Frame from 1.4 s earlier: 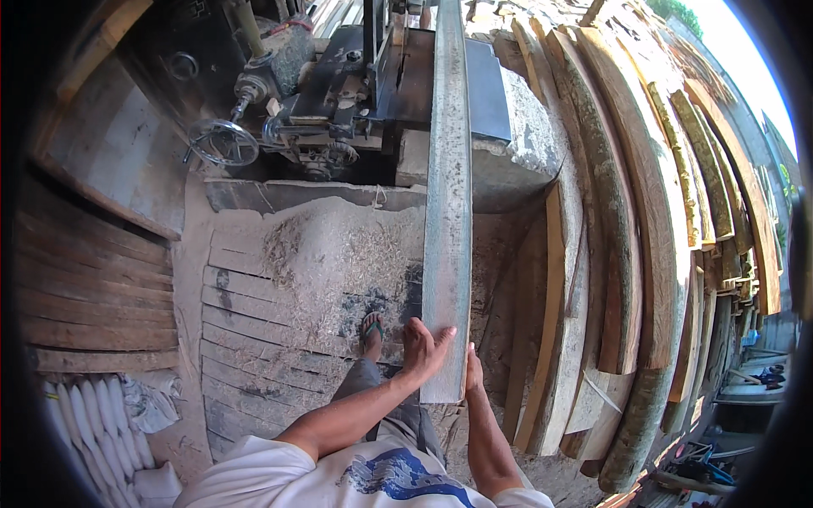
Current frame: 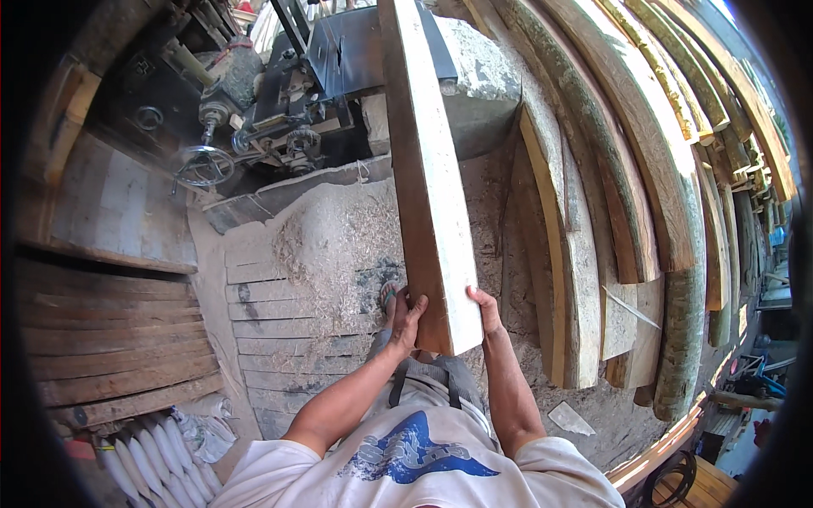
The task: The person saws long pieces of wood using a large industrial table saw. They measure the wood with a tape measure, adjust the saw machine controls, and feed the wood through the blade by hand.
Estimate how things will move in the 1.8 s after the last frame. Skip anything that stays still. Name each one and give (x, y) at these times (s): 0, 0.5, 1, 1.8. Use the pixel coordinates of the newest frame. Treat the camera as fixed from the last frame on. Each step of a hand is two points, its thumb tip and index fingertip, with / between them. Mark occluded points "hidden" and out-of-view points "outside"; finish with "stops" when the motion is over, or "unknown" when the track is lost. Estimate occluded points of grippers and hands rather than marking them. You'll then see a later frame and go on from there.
long squared wooden beam: (424, 171) (406, 144) (408, 137) (420, 148)
left hand: (430, 300)/(412, 284) (405, 297)/(419, 293) (442, 297)/(415, 273) (386, 248)/(398, 266)
right hand: (472, 288)/(448, 287) (449, 292)/(448, 276) (465, 278)/(443, 286) (476, 273)/(490, 273)

